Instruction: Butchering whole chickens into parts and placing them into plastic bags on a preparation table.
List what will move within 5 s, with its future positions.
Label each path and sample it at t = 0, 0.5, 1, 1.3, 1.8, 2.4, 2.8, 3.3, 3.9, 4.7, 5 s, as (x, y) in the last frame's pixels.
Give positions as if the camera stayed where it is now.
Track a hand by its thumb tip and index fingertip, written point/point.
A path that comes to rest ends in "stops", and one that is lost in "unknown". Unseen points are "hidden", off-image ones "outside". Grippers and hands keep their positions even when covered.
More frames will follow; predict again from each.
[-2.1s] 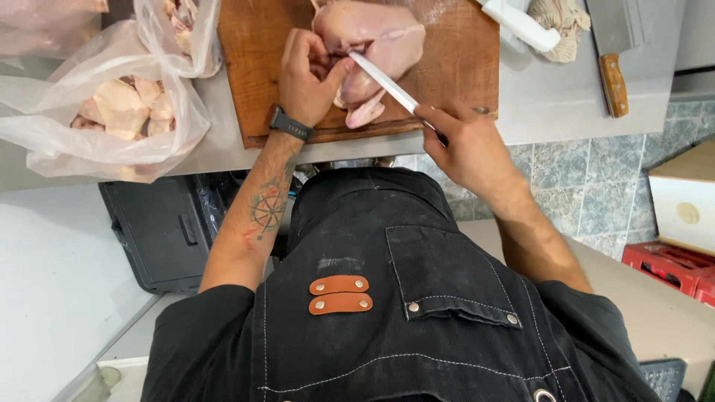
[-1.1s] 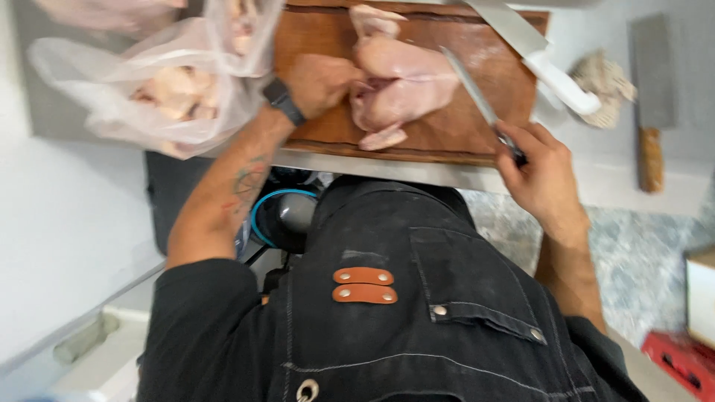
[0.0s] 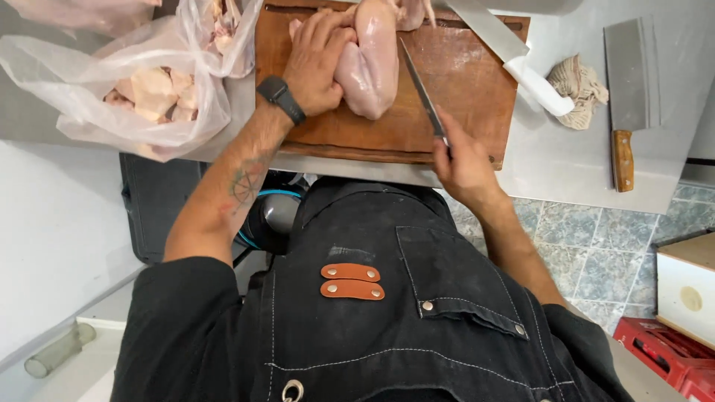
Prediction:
raw whole chicken carcass: (366, 58) (364, 52) (365, 56) (366, 55) (371, 53) (374, 49) (374, 48) (375, 54) (376, 58) (366, 45) (366, 39)
thin black-handled boning knife: (431, 112) (376, 79) (378, 85) (390, 98) (394, 93) (395, 89) (389, 83) (389, 87) (400, 110) (378, 65) (373, 50)
left hand: (333, 81)/(353, 40) (353, 88)/(349, 50) (357, 87)/(349, 46) (354, 83)/(348, 49) (364, 69)/(370, 41) (369, 69)/(373, 38) (368, 67)/(374, 37) (368, 66)/(373, 37) (370, 66)/(373, 36) (334, 73)/(351, 54) (334, 73)/(351, 58)
right hand: (440, 141)/(437, 107) (393, 127)/(381, 83) (394, 130)/(385, 89) (410, 144)/(398, 107) (414, 139)/(403, 98) (415, 134)/(404, 92) (410, 131)/(399, 89) (409, 130)/(398, 90) (418, 155)/(409, 119) (387, 117)/(383, 72) (394, 94)/(375, 54)

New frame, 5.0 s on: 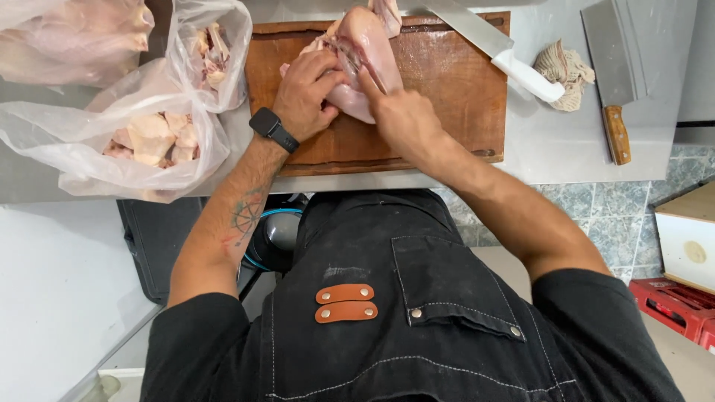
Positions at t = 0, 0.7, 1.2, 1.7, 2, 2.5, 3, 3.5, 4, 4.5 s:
raw whole chicken carcass: (357, 61) (369, 74) (377, 78) (377, 81) (375, 82) (373, 81) (370, 86) (368, 83) (363, 79) (363, 76)
thin black-handled boning knife: (364, 69) (388, 105) (399, 116) (401, 118) (421, 141) (411, 137) (410, 136) (397, 120) (396, 118) (392, 114)
left hand: (330, 97)/(345, 82) (345, 87)/(350, 95) (363, 97)/(355, 105) (366, 108)/(358, 113) (367, 109)/(359, 115) (366, 107)/(369, 112) (366, 104)/(360, 111) (364, 106)/(356, 112) (357, 122)/(354, 114) (345, 91)/(332, 66)
right hand: (391, 109)/(366, 74) (440, 149)/(405, 110) (432, 155)/(414, 121) (434, 155)/(415, 125) (459, 180)/(435, 147) (449, 179)/(425, 143) (446, 177)/(423, 141) (434, 149)/(408, 119) (424, 159)/(419, 146) (436, 141)/(436, 135)

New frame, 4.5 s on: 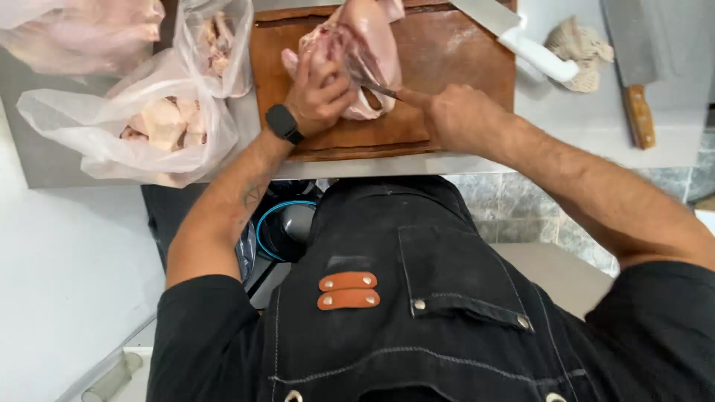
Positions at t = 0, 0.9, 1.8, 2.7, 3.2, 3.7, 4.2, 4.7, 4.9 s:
raw whole chicken carcass: (357, 56) (362, 61) (361, 61) (363, 36) (366, 45) (358, 49) (355, 49) (360, 52) (361, 51)
thin black-handled boning knife: (385, 92) (388, 104) (378, 107) (376, 85) (397, 106) (391, 107) (385, 103) (386, 98) (395, 109)
left hand: (339, 71)/(327, 47) (353, 84)/(347, 94) (351, 88)/(344, 96) (358, 79)/(335, 80) (361, 82)/(336, 82) (341, 86)/(322, 82) (337, 91)/(320, 87) (333, 93)/(318, 84) (339, 96)/(320, 86)
right hand: (430, 118)/(430, 113) (435, 134)/(398, 100) (416, 146)/(389, 109) (405, 129)/(388, 93) (425, 143)/(408, 112) (422, 141)/(404, 112) (415, 135)/(397, 106) (415, 132)/(397, 101) (424, 143)/(403, 107)

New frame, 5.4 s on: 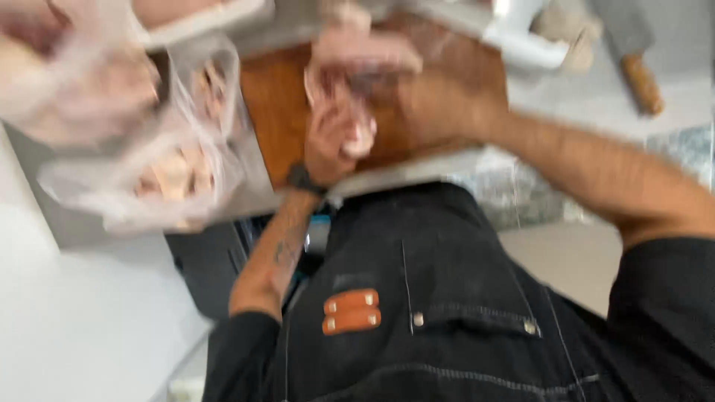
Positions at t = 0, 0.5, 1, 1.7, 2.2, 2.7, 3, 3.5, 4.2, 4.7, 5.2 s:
raw whole chicken carcass: (357, 67) (354, 79) (359, 80) (358, 84) (359, 86) (353, 88) (353, 81) (353, 84) (353, 81) (353, 82) (351, 87)
thin black-handled boning knife: (385, 80) (385, 100) (390, 112) (358, 120) (359, 117) (357, 126) (338, 106) (350, 121) (353, 125) (357, 135) (363, 147)
left hand: (359, 144)/(352, 144) (349, 163)/(329, 162) (341, 151)/(323, 155) (341, 141)/(326, 113) (345, 132)/(333, 102) (355, 130)/(324, 111) (347, 134)/(326, 114) (344, 131)/(319, 128) (343, 132)/(317, 132) (332, 140)/(307, 136) (321, 146)/(295, 138)
right hand: (398, 128)/(378, 107) (422, 137)/(392, 116) (429, 133)/(399, 113) (389, 146)/(365, 118) (390, 152)/(367, 119) (395, 155)/(366, 128) (372, 139)/(348, 108) (386, 152)/(359, 123) (385, 162)/(361, 134) (384, 166)/(365, 144) (392, 171)/(367, 148)

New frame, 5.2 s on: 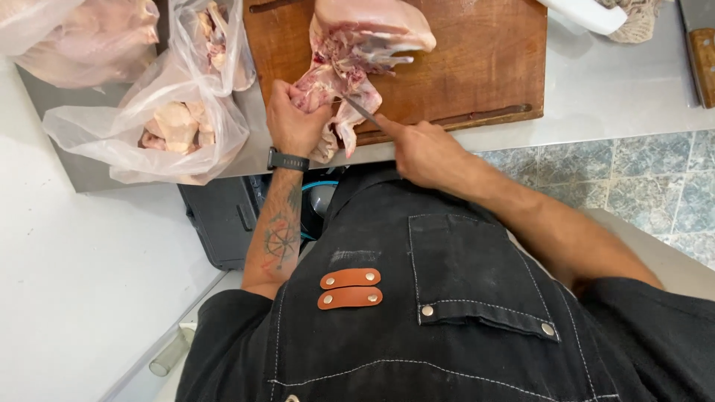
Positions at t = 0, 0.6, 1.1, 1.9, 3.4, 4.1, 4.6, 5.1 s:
raw whole chicken carcass: (363, 42) (367, 38) (366, 39) (358, 41) (358, 41) (364, 26) (372, 39) (372, 39)
thin black-handled boning knife: (368, 115) (368, 97) (373, 101) (348, 100) (437, 82) (499, 71) (503, 73) (472, 80)
raw chicken breast fillet: (314, 103) (308, 119) (303, 111) (306, 115) outside outside outside outside
left hand: (325, 109)/(298, 98) (324, 82)/(324, 86) (312, 27)/(321, 11) (308, 127)/(307, 100) outside outside outside outside
right hand: (396, 143)/(373, 115) (417, 136)/(382, 99) (424, 134)/(387, 102) (395, 126)/(358, 95) (462, 115)/(444, 76) (505, 112)/(492, 50) (510, 120)/(505, 66) (469, 122)/(477, 64)

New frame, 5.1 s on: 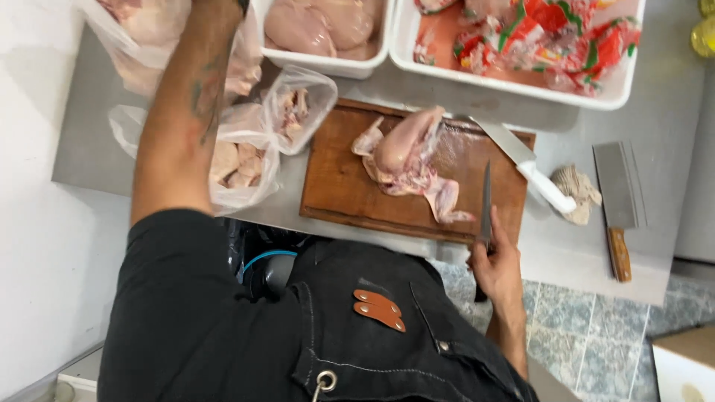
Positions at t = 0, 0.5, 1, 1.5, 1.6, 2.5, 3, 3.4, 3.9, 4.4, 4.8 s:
raw whole chicken carcass: (409, 159) (415, 163) (417, 167) (413, 163) (414, 163) (413, 158) (410, 159) (409, 163) (408, 164) (404, 168) (416, 173)
thin black-handled boning knife: (486, 218) (514, 207) (506, 184) (452, 185) (450, 184) (446, 183) (432, 221) (437, 224) (417, 199) (414, 215) (445, 235)
left hand: (325, 31)/outside (431, 151)/(425, 123) (427, 154)/(422, 125) (416, 159)/(407, 127) (416, 158)/(406, 126) (415, 153)/(408, 125) (413, 151)/(407, 125) (406, 159)/(411, 137) (407, 149)/(395, 149) (402, 156)/(398, 151) (414, 170)/(417, 164)
right hand: (479, 247)/(491, 208) (506, 219)/(505, 196) (511, 205)/(508, 188) (465, 214)/(460, 191) (469, 214)/(459, 191) (466, 216)/(453, 188) (452, 242)/(433, 224) (452, 267)/(441, 225) (426, 243)/(425, 205) (423, 250)/(419, 213) (468, 268)/(452, 245)

